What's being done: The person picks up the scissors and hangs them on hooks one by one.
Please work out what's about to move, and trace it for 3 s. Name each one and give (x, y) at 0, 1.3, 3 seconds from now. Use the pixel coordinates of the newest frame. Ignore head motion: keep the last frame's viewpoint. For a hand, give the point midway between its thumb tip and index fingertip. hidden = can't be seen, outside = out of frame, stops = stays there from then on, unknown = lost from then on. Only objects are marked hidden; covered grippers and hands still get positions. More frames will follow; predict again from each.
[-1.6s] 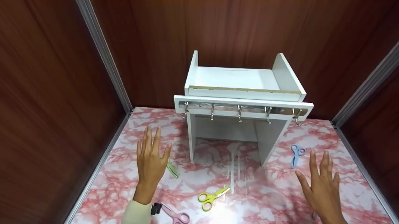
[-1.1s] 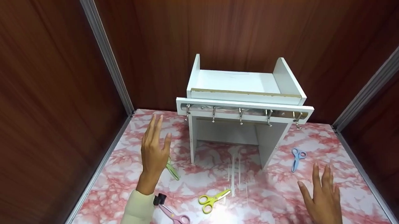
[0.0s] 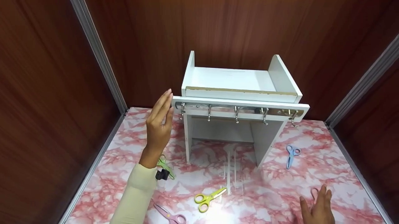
left hand: (176, 100) (184, 98) (183, 98)
right hand: (318, 189) (316, 205) (318, 207)

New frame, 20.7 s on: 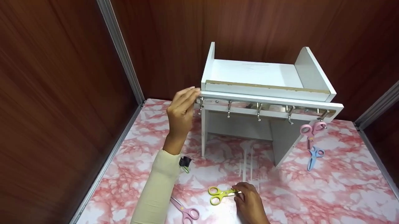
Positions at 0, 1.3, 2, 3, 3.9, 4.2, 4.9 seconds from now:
yellow scissors: (222, 194) (222, 192) (223, 190) (225, 188) (233, 179) (236, 177) (240, 175)
right hand: (237, 190) (238, 194) (240, 196) (240, 194) (247, 189) (250, 188) (254, 186)

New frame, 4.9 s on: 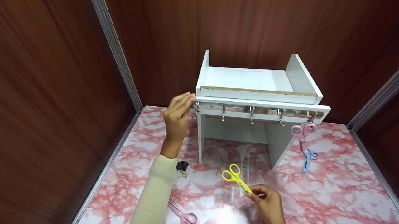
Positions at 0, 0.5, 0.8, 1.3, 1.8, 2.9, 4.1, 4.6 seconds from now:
yellow scissors: (236, 179) (238, 177) (242, 174) (245, 171) (251, 167) (270, 157) (278, 142) (276, 139)
right hand: (250, 189) (252, 187) (255, 185) (258, 183) (264, 180) (280, 171) (286, 159) (284, 155)

